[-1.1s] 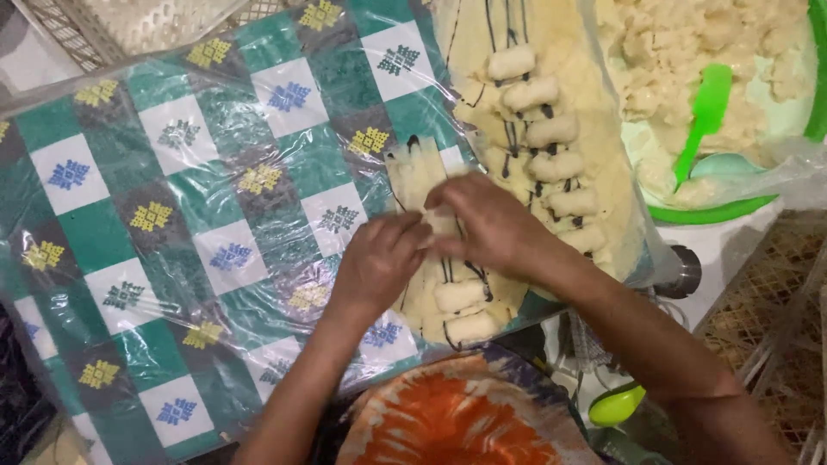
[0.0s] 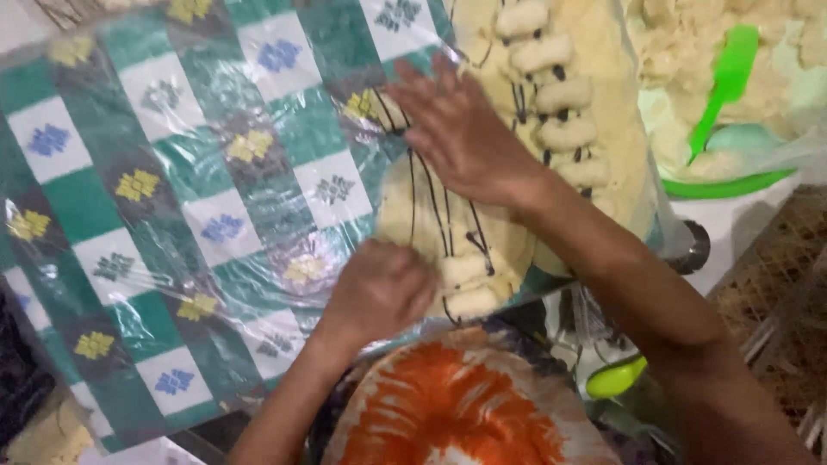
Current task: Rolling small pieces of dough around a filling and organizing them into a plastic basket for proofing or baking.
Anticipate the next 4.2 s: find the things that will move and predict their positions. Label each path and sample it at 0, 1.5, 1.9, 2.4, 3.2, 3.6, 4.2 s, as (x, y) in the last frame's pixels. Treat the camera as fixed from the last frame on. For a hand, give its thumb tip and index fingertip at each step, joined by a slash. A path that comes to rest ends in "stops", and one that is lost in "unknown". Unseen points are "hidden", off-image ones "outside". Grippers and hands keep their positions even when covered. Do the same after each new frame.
chocolate-striped dough wrapper with filling: (459, 258) (455, 227) (453, 228) (458, 223) (449, 204) (451, 212) (440, 172)
left hand: (425, 271)/(412, 282) (451, 272)/(423, 214) (400, 242)/(394, 262) (428, 239)/(422, 248) (449, 244)/(455, 232) (452, 244)/(452, 223) (431, 188)/(409, 131)
right hand: (411, 136)/(394, 88) (483, 255)/(479, 209) (502, 220)/(525, 228) (507, 223)/(526, 223) (465, 178)/(466, 172) (469, 275)/(459, 221) (442, 198)/(445, 159)

